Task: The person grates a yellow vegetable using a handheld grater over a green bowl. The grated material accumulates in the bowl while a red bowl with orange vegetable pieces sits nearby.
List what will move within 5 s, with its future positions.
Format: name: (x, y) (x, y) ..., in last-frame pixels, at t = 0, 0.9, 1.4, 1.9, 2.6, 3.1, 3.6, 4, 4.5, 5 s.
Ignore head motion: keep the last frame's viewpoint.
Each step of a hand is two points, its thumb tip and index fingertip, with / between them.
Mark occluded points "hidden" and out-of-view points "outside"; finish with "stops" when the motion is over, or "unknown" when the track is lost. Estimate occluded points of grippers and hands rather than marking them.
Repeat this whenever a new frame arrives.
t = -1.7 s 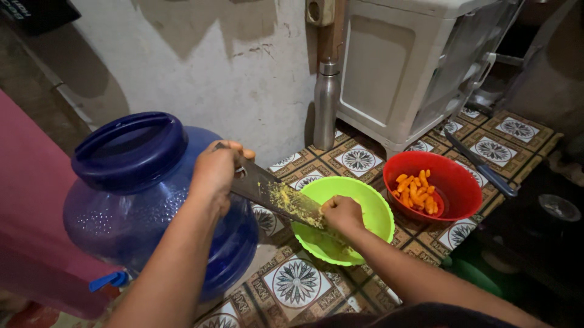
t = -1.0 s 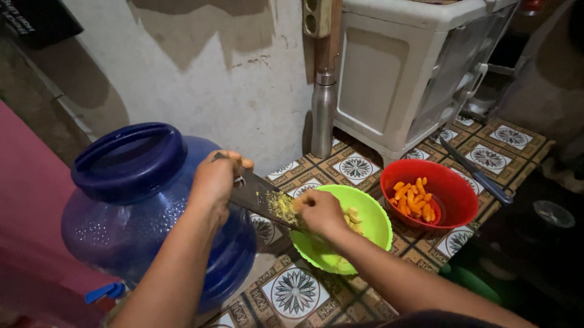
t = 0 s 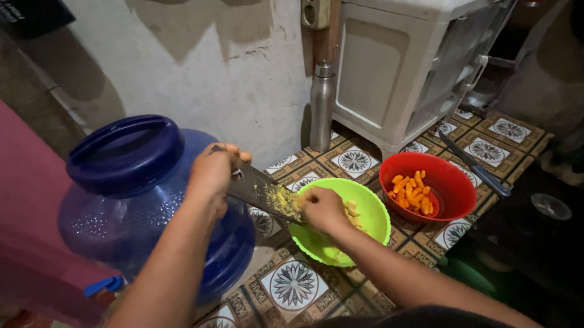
yellow ginger piece: (300, 200) (318, 209) (311, 204) (308, 204) (310, 204) (313, 205) (311, 204) (318, 207) stops
right hand: (307, 206)/(304, 206) (317, 203)/(318, 203) (313, 206)/(312, 205) (309, 204)/(309, 205) (310, 205)/(309, 203) (310, 206)/(309, 206) (311, 204)/(309, 205) (317, 206)/(316, 208) stops

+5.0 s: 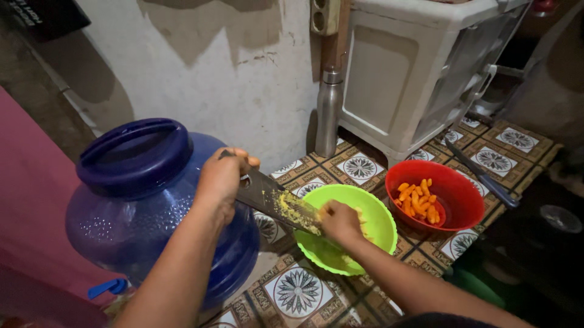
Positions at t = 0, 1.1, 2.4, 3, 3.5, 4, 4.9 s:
yellow ginger piece: (320, 215) (312, 208) (316, 211) (299, 203) (299, 202) (303, 203) (314, 211)
right hand: (320, 211)/(320, 213) (316, 209)/(315, 205) (317, 215)/(314, 213) (304, 206)/(303, 205) (306, 207)/(303, 203) (309, 207)/(304, 205) (316, 213)/(314, 212)

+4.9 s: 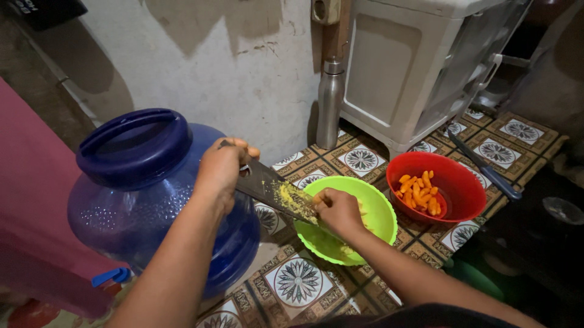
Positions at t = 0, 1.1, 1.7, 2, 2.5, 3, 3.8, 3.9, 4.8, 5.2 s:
yellow ginger piece: (316, 201) (301, 194) hidden hidden hidden hidden hidden hidden hidden hidden
yellow ginger piece: hidden hidden hidden hidden hidden hidden (306, 200) (310, 201) (286, 187) (306, 195)
right hand: (317, 204)/(316, 202) (307, 197)/(305, 196) (356, 205)/(356, 206) (350, 237)/(350, 235) (338, 231)/(329, 217) (349, 252)/(356, 238) (311, 207)/(310, 199) (313, 208)/(311, 201) (297, 192)/(295, 187) (310, 196)/(308, 192)

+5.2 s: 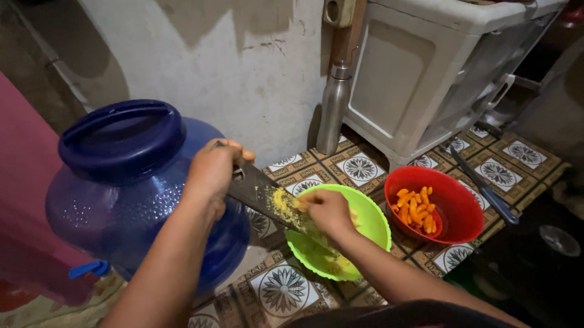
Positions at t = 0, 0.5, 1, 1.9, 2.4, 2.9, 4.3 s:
yellow ginger piece: (299, 203) (302, 203) (300, 203) (312, 211) (310, 209) (316, 214) (311, 211)
right hand: (303, 205)/(301, 201) (301, 206)/(303, 203) (304, 207)/(302, 204) (312, 207)/(312, 206) (310, 208)/(312, 206) (316, 211)/(315, 210) (310, 212)/(311, 214)

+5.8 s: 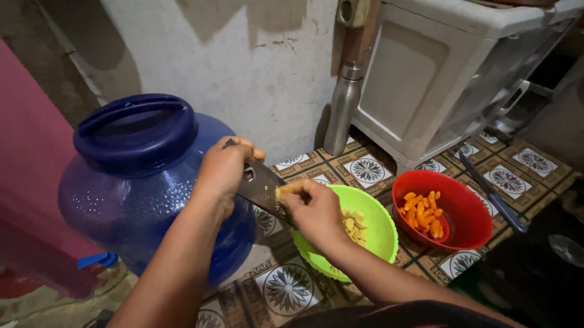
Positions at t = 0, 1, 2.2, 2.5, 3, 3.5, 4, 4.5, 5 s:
yellow ginger piece: (281, 191) (313, 208) (320, 211) (311, 203) (311, 201) (316, 208) (322, 211) stops
right hand: (281, 195)/(282, 194) (312, 208)/(309, 207) (323, 211)/(317, 208) (313, 205)/(310, 201) (314, 203)/(311, 201) (317, 208)/(316, 207) (320, 209)/(319, 211) (322, 211)/(321, 211) (319, 209)/(317, 207)

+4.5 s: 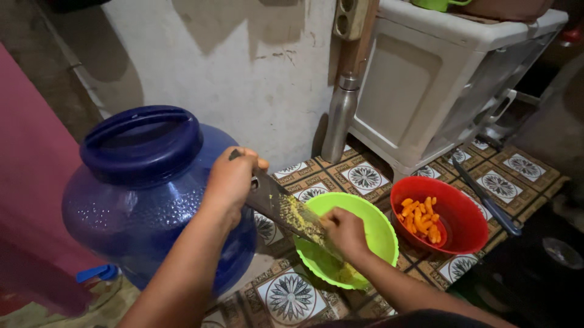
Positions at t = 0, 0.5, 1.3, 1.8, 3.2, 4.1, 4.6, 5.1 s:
yellow ginger piece: (325, 222) (323, 220) (321, 222) (309, 213) (293, 203) (308, 211) (299, 208) (295, 203)
right hand: (324, 220)/(323, 220) (321, 218)/(319, 216) (323, 223)/(320, 220) (314, 218)/(311, 213) (307, 213)/(302, 208) (315, 214)/(312, 212) (309, 213)/(305, 209) (310, 213)/(305, 210)

